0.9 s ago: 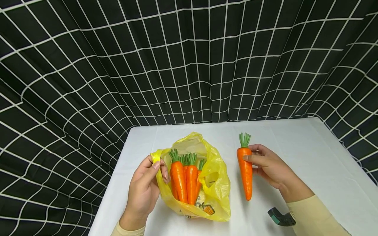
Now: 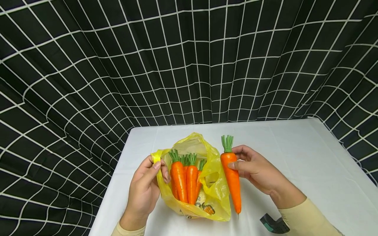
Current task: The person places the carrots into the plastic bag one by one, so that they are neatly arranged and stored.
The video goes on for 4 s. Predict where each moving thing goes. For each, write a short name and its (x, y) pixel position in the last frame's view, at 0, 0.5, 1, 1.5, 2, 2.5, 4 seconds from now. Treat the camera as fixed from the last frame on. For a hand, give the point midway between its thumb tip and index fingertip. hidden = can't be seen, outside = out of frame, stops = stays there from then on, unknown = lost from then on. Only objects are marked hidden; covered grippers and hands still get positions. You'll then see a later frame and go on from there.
orange carrot with green top: (232, 175) (218, 179) (209, 177) (197, 175) (194, 178) stops
right hand: (233, 159) (219, 162) (208, 162) (199, 160) (195, 163) (195, 163) (194, 167)

